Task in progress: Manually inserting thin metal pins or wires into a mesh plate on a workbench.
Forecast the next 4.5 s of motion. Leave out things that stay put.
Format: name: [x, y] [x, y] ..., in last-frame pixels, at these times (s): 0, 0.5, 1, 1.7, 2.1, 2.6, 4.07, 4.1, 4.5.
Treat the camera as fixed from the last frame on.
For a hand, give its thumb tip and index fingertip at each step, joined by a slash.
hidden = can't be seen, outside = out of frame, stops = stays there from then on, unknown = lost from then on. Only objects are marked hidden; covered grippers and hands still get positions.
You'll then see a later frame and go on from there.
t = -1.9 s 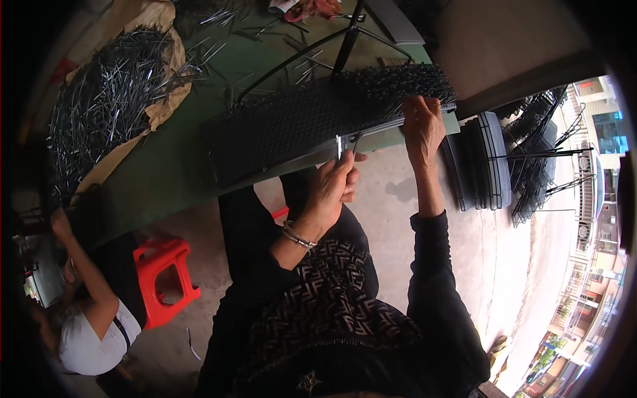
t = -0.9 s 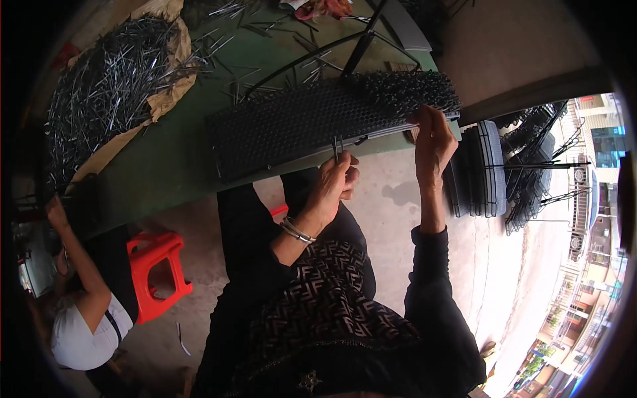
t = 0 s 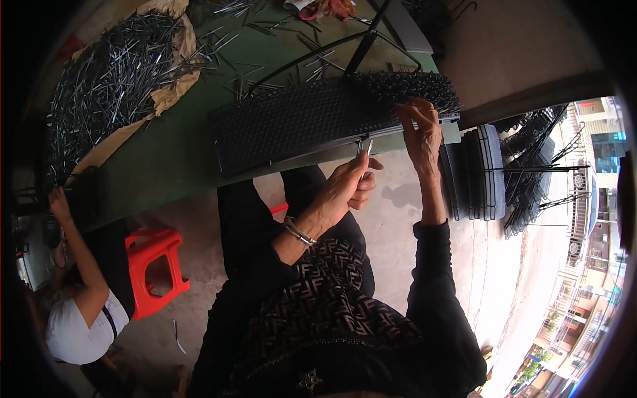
small bunch of thin metal pins: [363, 148] [362, 149] [370, 161] hidden hidden hidden hidden hidden hidden
left hand: [365, 152]/[379, 173] [366, 154]/[380, 175] [380, 165]/[389, 191] [363, 163]/[374, 177] [362, 168]/[372, 179] [362, 171]/[370, 179] [193, 150]/[211, 147] [187, 141]/[198, 134] [150, 97]/[139, 86]
right hand: [401, 111]/[400, 103] [380, 137]/[377, 132] [378, 154]/[375, 154] [413, 99]/[412, 93] [409, 97]/[406, 93] [400, 95]/[398, 92] [243, 98]/[240, 94] [229, 101]/[229, 97] [220, 127]/[214, 120]

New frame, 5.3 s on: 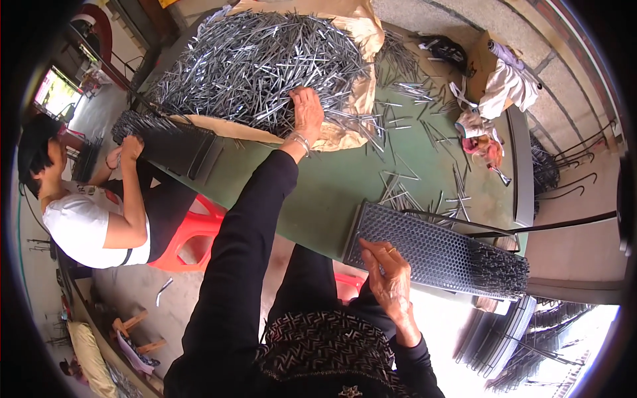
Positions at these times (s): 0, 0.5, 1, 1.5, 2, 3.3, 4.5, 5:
thick bundle of thin metal pins: hidden hidden hidden hidden [301, 65] [358, 120] [368, 132] [368, 134]
left hand: [312, 99]/[305, 91] [313, 103]/[308, 95] [312, 105]/[312, 96] [317, 105]/[316, 95] [323, 69]/[321, 65] [374, 124]/[368, 118] [379, 130]/[372, 127] [380, 137]/[367, 128]
right hand: [368, 252]/[365, 239] [363, 248]/[360, 236] [364, 247]/[360, 235] [362, 232]/[357, 220] [352, 122]/[357, 107] [375, 119]/[376, 121] [376, 142]/[382, 151] [381, 141]/[383, 146]

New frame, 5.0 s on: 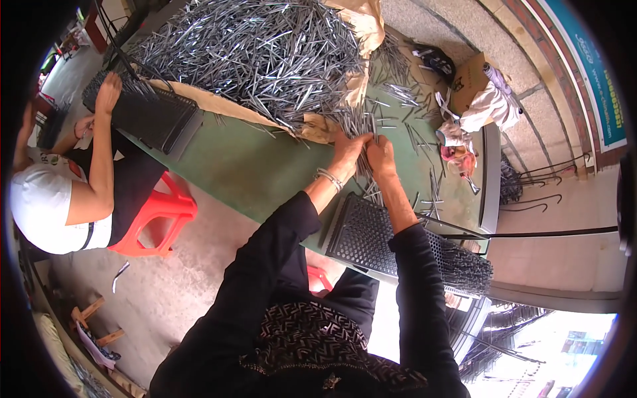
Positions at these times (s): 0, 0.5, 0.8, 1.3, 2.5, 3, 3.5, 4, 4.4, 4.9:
thick bundle of thin metal pins: [358, 127] [356, 131] [357, 144] [347, 155] [320, 162] [311, 176] [305, 174] [313, 186] [304, 176] [378, 246]
left hand: [372, 132]/[358, 122] [363, 144]/[353, 122] [354, 154]/[344, 129] [348, 162]/[339, 145] [325, 172]/[316, 159] [325, 178]/[316, 156] [322, 178]/[314, 165] [327, 186]/[320, 171] [320, 173]/[319, 175] [391, 253]/[395, 250]
right hand: [369, 136]/[369, 141] [374, 148]/[381, 146] [358, 157]/[387, 137] [354, 105]/[354, 97] [303, 160]/[310, 152] [313, 153]/[309, 163] [311, 162]/[310, 152] [321, 168]/[325, 155] [358, 166]/[348, 152] [402, 236]/[399, 230]

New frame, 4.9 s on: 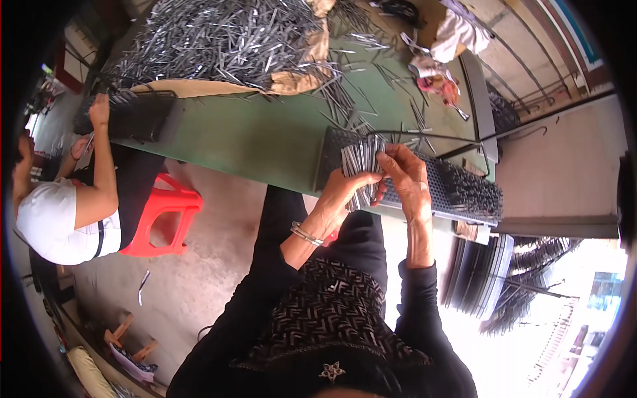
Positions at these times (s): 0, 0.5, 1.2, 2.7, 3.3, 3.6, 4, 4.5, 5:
thick bundle of thin metal pins: [362, 170] [387, 201] [389, 210] [396, 211] [396, 211] [398, 213] stops
left hand: [377, 174]/[382, 172] [398, 208]/[401, 206] [399, 216]/[400, 218] [411, 214]/[411, 218] [411, 215]/[411, 220] [413, 217]/[413, 220] [414, 213]/[413, 216] [418, 216]/[418, 212] [420, 215]/[419, 213]
right hand: [382, 154]/[381, 151] [411, 190]/[412, 188] [414, 200]/[411, 195] [464, 169]/[463, 167] [463, 166]/[461, 163] [462, 165]/[460, 162] [451, 166]/[453, 160] [420, 205]/[419, 205] [427, 205]/[423, 197]

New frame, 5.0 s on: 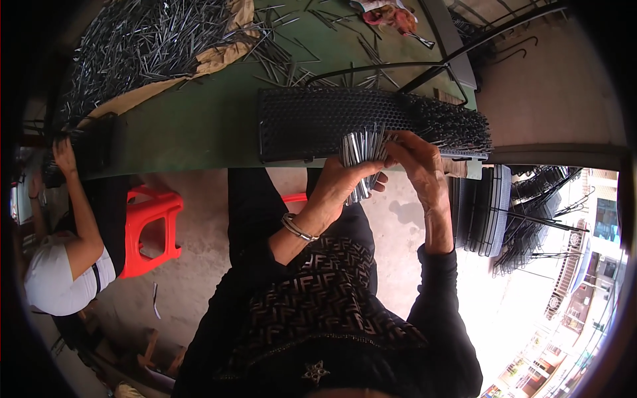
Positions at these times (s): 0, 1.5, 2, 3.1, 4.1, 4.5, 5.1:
left hand: [383, 162]/[384, 159] [381, 177]/[381, 169] [376, 179]/[374, 179] [377, 178]/[377, 180] [387, 173]/[387, 172] stops
right hand: [391, 148]/[385, 140] [402, 149]/[396, 144] [411, 148]/[405, 143] [426, 111]/[428, 107] [398, 155]/[398, 154] [400, 159]/[398, 159] [406, 158]/[402, 157]

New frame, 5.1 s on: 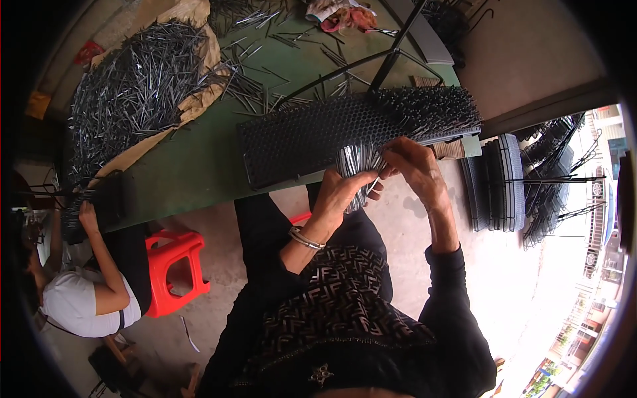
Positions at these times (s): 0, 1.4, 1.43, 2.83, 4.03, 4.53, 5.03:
left hand: [375, 172]/[377, 170] [366, 162]/[370, 163] [366, 162]/[369, 163] [365, 161]/[371, 162] [369, 162]/[373, 161] [376, 169]/[377, 167] [371, 162]/[377, 164]
right hand: [389, 154]/[385, 154] [393, 88]/[392, 86] [391, 88]/[390, 86] [425, 108]/[422, 105] [373, 149]/[372, 138] [385, 154]/[382, 152] [424, 110]/[421, 107]

